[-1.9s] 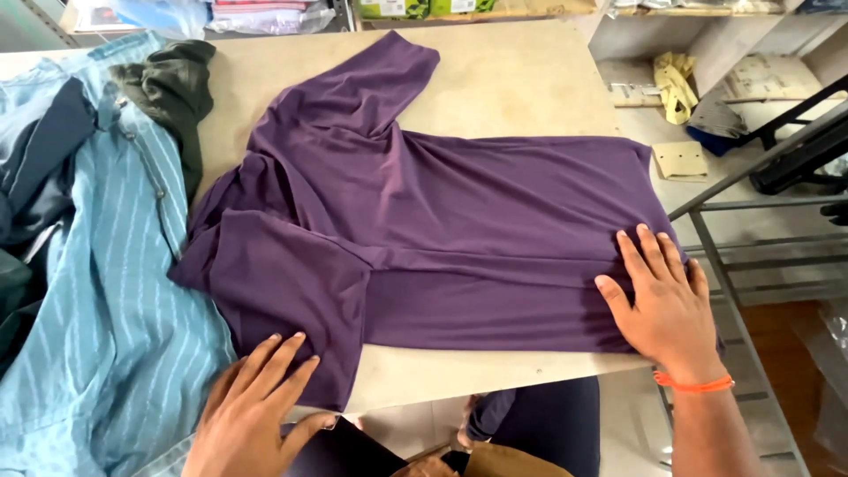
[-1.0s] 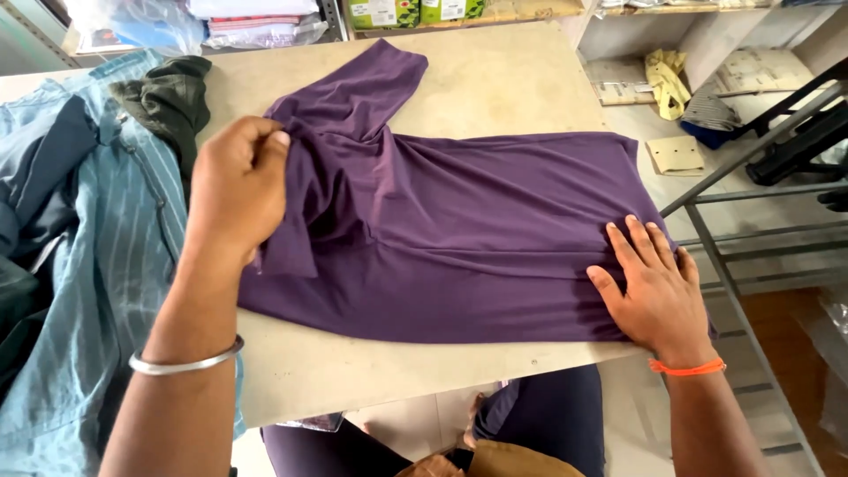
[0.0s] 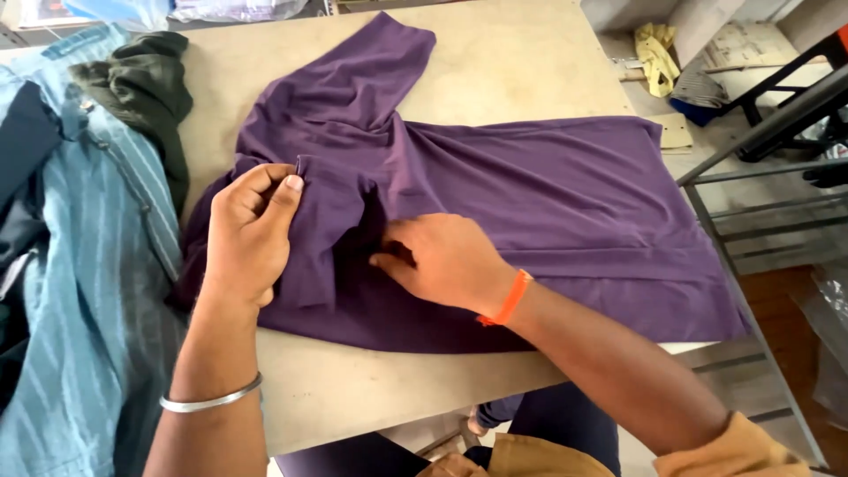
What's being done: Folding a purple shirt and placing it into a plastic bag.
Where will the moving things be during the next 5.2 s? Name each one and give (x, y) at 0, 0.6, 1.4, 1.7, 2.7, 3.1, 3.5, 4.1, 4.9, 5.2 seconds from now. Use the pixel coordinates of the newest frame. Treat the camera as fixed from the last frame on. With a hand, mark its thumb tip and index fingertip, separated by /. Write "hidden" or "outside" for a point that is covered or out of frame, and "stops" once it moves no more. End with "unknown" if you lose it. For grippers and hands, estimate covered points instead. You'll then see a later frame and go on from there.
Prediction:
left hand: (298, 180)/(307, 180) (349, 220)/(358, 208) (355, 217)/(355, 187) (361, 230)/(365, 191) (394, 260)/(390, 201) (397, 262)/(400, 208) stops
right hand: (382, 261)/(396, 251) (384, 248)/(387, 235) (409, 247)/(398, 174) (412, 255)/(417, 174) (397, 227)/(399, 203) (402, 242)/(412, 243) (404, 240)/(408, 229) stops

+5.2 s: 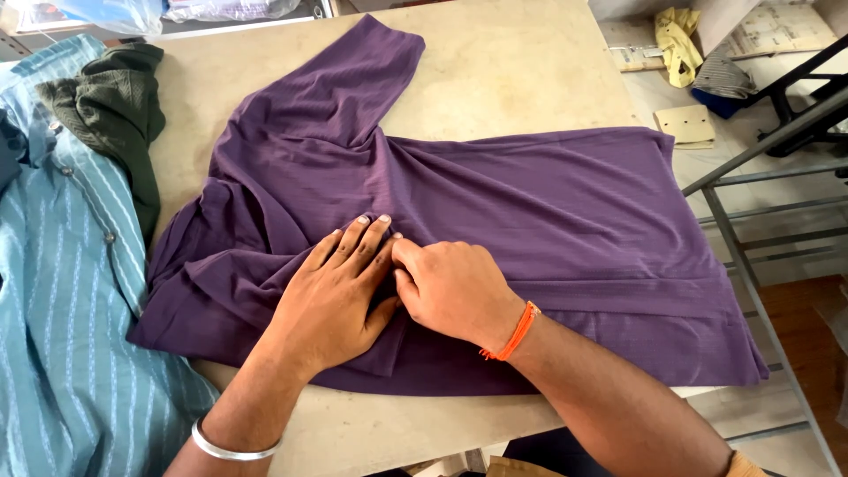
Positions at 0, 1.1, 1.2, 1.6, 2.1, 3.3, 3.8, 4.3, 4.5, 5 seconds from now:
purple shirt: (435, 223) (434, 223) (435, 223) (436, 222) (444, 244) (441, 303) (469, 315) (467, 304) (465, 303) (472, 314)
left hand: (394, 295)/(392, 236) (394, 294)/(393, 234) (394, 294)/(393, 234) (394, 293)/(393, 234) (364, 219)/(341, 132) unknown
right hand: (399, 270)/(403, 260) (399, 267)/(404, 259) (399, 268)/(404, 259) (400, 267)/(403, 257) (514, 238)/(498, 212) (754, 306)/(728, 287) (728, 342)/(717, 307) (600, 283)/(618, 227) stops

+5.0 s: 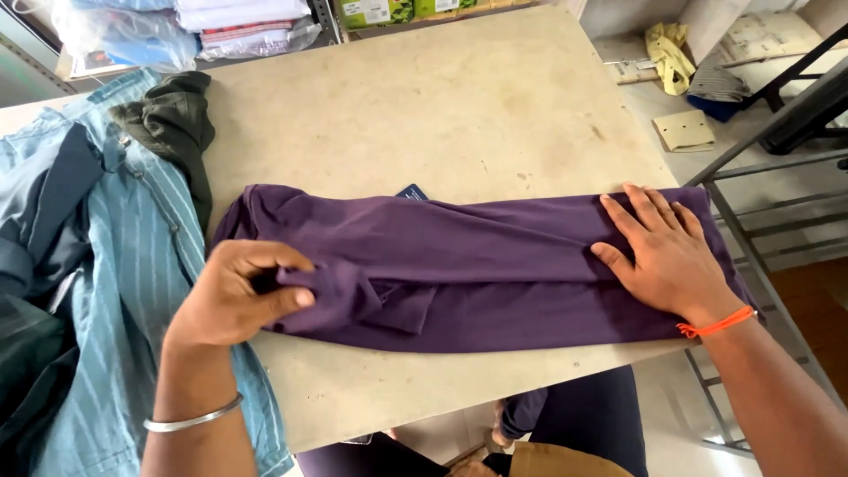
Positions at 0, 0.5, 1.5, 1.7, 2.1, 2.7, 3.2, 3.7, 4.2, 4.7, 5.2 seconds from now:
purple shirt: (470, 274) (474, 255) (476, 259) (474, 261) (475, 264) (476, 266) (472, 267) (471, 265) (474, 258) (466, 275) (455, 285)
left hand: (307, 288)/(305, 269) (348, 350)/(361, 313) (352, 304)/(356, 244) (351, 287)/(350, 229) (362, 291)/(362, 227) (351, 279)/(358, 252) (362, 269)/(368, 246) (375, 282)/(377, 251) (360, 246)/(356, 212) (411, 277)/(395, 221) (413, 283)/(407, 217)
right hand: (596, 248)/(608, 199) (411, 328)/(374, 227) (388, 340)/(408, 310) (385, 330)/(374, 309) (392, 326)/(395, 282) (410, 350)/(422, 247) (428, 342)/(417, 229) (440, 340)/(408, 236) (428, 310)/(416, 214) (430, 256)/(430, 216) (660, 304)/(722, 240)

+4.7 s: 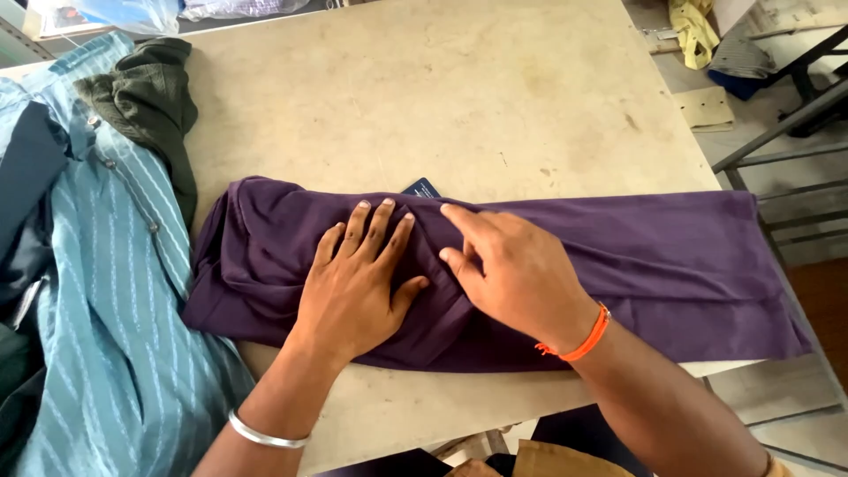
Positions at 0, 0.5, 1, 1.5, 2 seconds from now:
purple shirt: (484, 276) (469, 284) (490, 246) (483, 252) (496, 231)
left hand: (422, 277)/(405, 216) (424, 282)/(417, 211) (426, 215)/(426, 130) (406, 183)/(349, 134) (431, 157)/(404, 91)
right hand: (445, 256)/(445, 212) (687, 306)/(756, 238) (682, 372)/(738, 327) (729, 414)/(730, 364) (681, 435)/(661, 407)

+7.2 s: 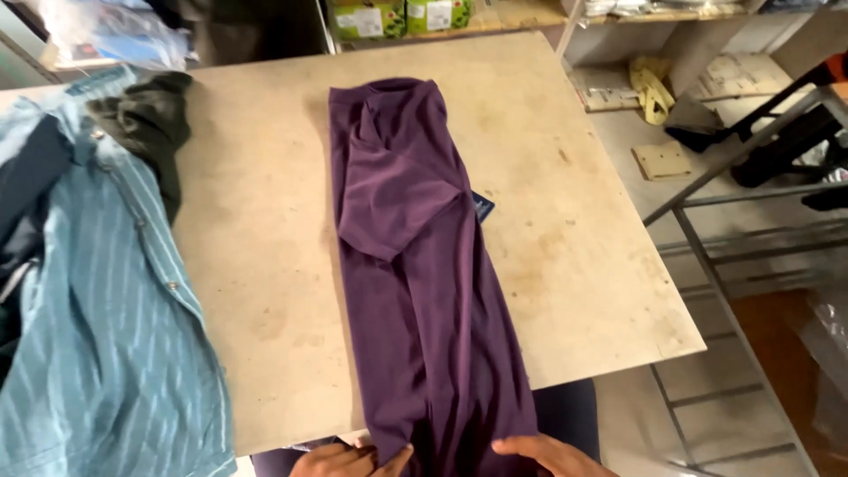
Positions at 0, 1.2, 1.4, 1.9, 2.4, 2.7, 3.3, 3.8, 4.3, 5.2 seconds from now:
purple shirt: (421, 272) (433, 285) (429, 289) (428, 295) (428, 298) (441, 318) (431, 330) (418, 281) (414, 270) (412, 267)
left hand: (379, 466)/(396, 449) outside outside outside outside outside (358, 406)/(380, 392) (356, 271)/(359, 271) (366, 277)/(339, 231) (391, 281)/(350, 268)
right hand: (527, 474)/(506, 447) outside outside outside outside/(520, 459) outside (523, 358)/(505, 359) (462, 273)/(457, 268) (454, 263)/(446, 238) (451, 263)/(445, 209)

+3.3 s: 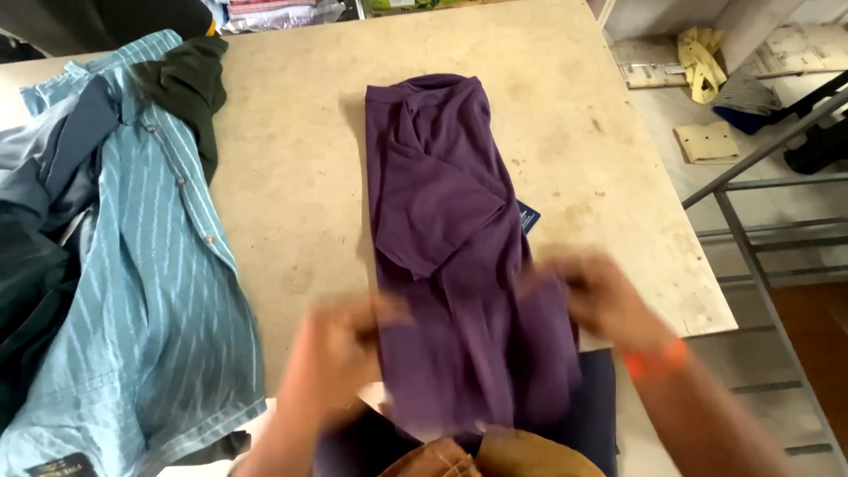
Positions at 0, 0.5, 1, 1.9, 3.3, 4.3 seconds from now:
purple shirt: (453, 265) (441, 226) (436, 215) (435, 211) (429, 213) (435, 208)
left hand: (386, 331)/(405, 320) (381, 214)/(384, 215) (391, 221)/(366, 178) (415, 225)/(376, 211) (360, 169)/(360, 169) (442, 196)/(416, 147)
right hand: (541, 293)/(523, 294) (483, 218)/(478, 215) (475, 206)/(468, 185) (472, 206)/(468, 154) (480, 191)/(490, 144) (472, 147)/(484, 106)

